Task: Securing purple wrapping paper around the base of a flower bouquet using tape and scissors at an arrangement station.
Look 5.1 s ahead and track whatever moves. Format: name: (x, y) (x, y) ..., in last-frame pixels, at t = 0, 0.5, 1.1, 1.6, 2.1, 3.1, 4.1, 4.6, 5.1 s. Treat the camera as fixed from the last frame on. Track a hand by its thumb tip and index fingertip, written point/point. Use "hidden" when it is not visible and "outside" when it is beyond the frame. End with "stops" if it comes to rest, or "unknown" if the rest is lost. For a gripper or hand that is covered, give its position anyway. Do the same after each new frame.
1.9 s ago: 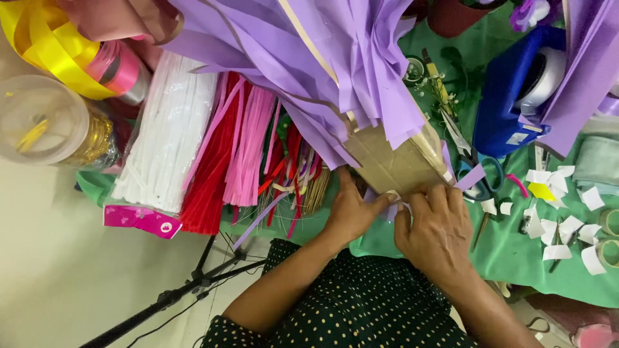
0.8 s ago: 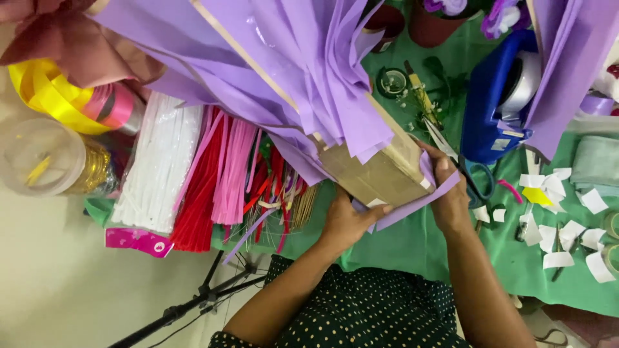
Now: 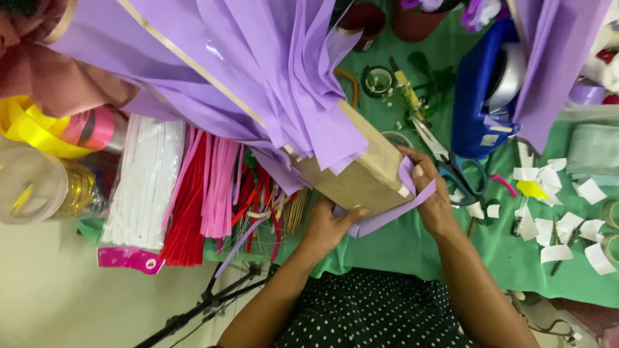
bouquet wrapped in purple paper with cardboard base: (285, 97) (287, 100) (287, 101) (290, 103) (288, 105) (294, 103) (288, 104) (290, 102) (299, 98)
left hand: (366, 213)/(351, 195) (364, 221)/(350, 198) (359, 210)/(349, 198) (367, 213)/(351, 206) (355, 210)/(350, 201) (357, 202)/(354, 195) (359, 204)/(355, 196) (359, 203)/(356, 197) (365, 212)/(340, 191)
right hand: (415, 170)/(398, 152) (413, 169)/(399, 151) (414, 170)/(400, 152) (418, 178)/(403, 148) (395, 224)/(424, 155) (379, 200)/(406, 159) (375, 200)/(400, 161) (376, 199)/(402, 159) (378, 196)/(402, 157)

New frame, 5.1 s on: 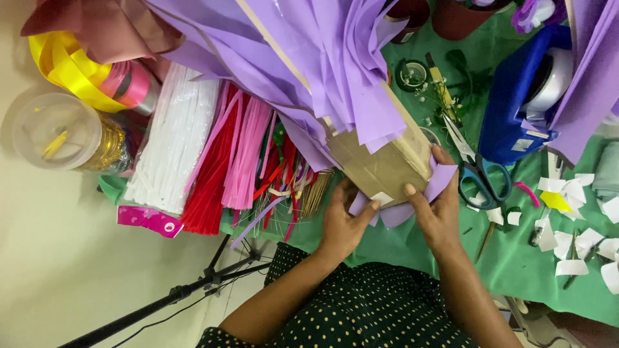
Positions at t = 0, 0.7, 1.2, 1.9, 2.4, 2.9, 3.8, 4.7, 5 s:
left hand: (388, 202)/(363, 180) (382, 191)/(378, 193) (382, 188)/(379, 192) (378, 193)/(374, 196) (382, 191)/(379, 192) (383, 190)/(377, 194) (374, 202)/(372, 198) (381, 198)/(383, 199) (384, 189)/(378, 198)

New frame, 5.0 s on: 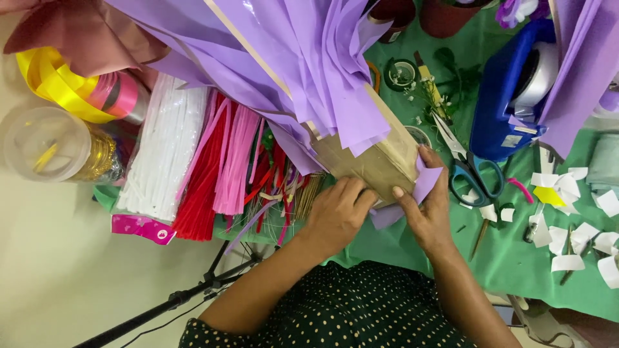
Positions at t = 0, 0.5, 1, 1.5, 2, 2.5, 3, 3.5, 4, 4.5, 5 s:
bouquet wrapped in purple paper with cardboard base: (313, 81) (312, 82) (312, 79) (308, 64) (300, 69) (300, 69) (300, 69) (300, 69) (300, 69) (300, 69) (303, 84)
small white tape backing piece: (376, 203) (372, 206) (361, 210) (372, 224) (473, 245) hidden hidden hidden hidden hidden hidden
left hand: (373, 191)/(368, 200) (364, 197)/(362, 205) (352, 204)/(352, 211) (355, 224)/(356, 222) (451, 240)/(447, 243) (423, 260)/(435, 244) (346, 242)/(354, 233) (332, 233)/(341, 225) (316, 224)/(320, 209) (345, 216)/(338, 225) (347, 216)/(348, 226)
right hand: (394, 189)/(422, 150) (391, 191)/(420, 152) (391, 191)/(418, 154) (400, 195)/(423, 152) (469, 257)/(467, 237) (594, 225)/(586, 225) (602, 230)/(618, 215) (545, 223)/(564, 201) (616, 234)/outside (548, 203)/(554, 189) (375, 236)/(371, 228)

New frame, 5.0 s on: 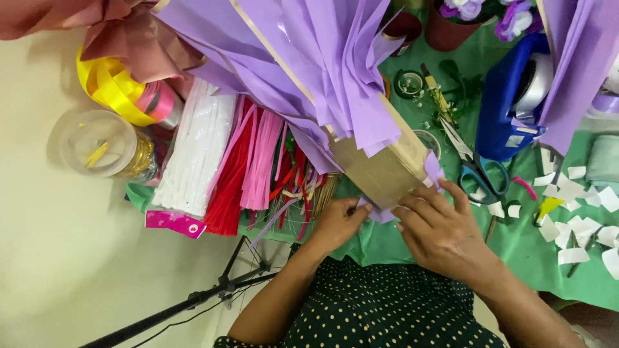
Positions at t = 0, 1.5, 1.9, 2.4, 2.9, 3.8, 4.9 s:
bouquet wrapped in purple paper with cardboard base: (334, 85) (331, 86) (323, 89) (330, 83) (333, 83) (343, 64) (332, 22)
left hand: (368, 209)/(369, 219) (384, 197)/(388, 201) (393, 201)/(391, 202) (404, 198)/(400, 195) (380, 199)/(346, 179) (375, 189)/(355, 152) (362, 144)/(335, 119)
right hand: (399, 221)/(395, 214) (418, 134)/(402, 115) (414, 137)/(399, 115) (413, 129)/(400, 117) (413, 132)/(398, 121) (430, 120)/(406, 104) (370, 117)/(391, 50)

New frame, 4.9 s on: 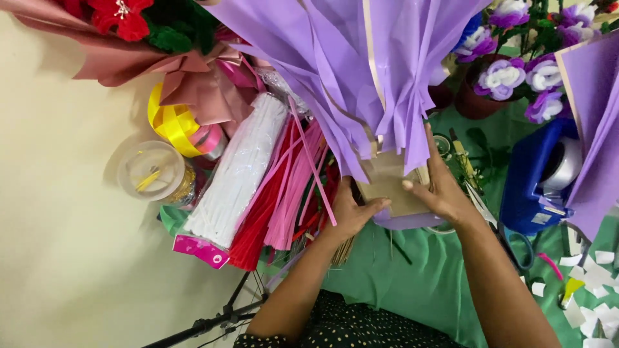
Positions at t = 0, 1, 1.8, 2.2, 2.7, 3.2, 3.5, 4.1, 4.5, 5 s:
bouquet wrapped in purple paper with cardboard base: (372, 92) (366, 85) (353, 85) (335, 96) (317, 102) (319, 107) (318, 108) (320, 112) stops
left hand: (388, 202)/(363, 174) (309, 170)/(307, 155) (342, 162)/(331, 140) (345, 168)/(330, 145) (340, 172)/(316, 150) (347, 182)/(317, 156) (349, 187)/(315, 156) (363, 225)/(352, 212) (388, 229)/(387, 216) (393, 223)/(395, 214)
right hand: (399, 182)/(425, 124) (402, 187)/(445, 116) (381, 175)/(409, 120) (386, 181)/(399, 124) (436, 177)/(426, 151) (420, 195)/(409, 174) (433, 192)/(426, 167) (413, 208)/(402, 200) (415, 209)/(409, 209) (418, 219)/(411, 214)

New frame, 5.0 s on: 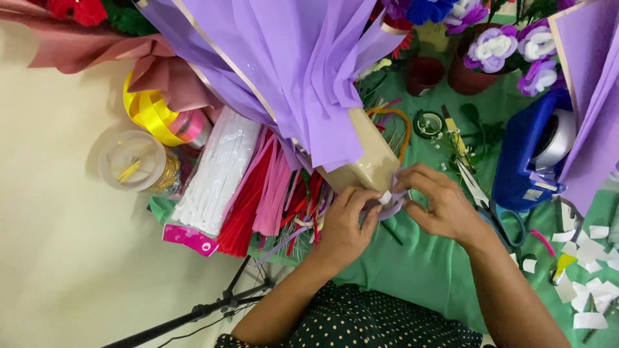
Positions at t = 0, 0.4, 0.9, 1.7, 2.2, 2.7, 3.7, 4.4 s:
bouquet wrapped in purple paper with cardboard base: (298, 95) (297, 94) (296, 93) (296, 94) (294, 96) (294, 94) (284, 98) (286, 99)
left hand: (378, 203)/(380, 194) (381, 196)/(384, 194) (381, 192)/(380, 189) (383, 187)/(377, 201) (373, 191)/(374, 192) (374, 193)/(375, 196) (373, 195)/(374, 195) (368, 195)/(367, 200)
right hand: (403, 198)/(396, 193) (400, 196)/(398, 195) (392, 194)/(392, 192) (397, 194)/(392, 192) (395, 194)/(391, 192) stops

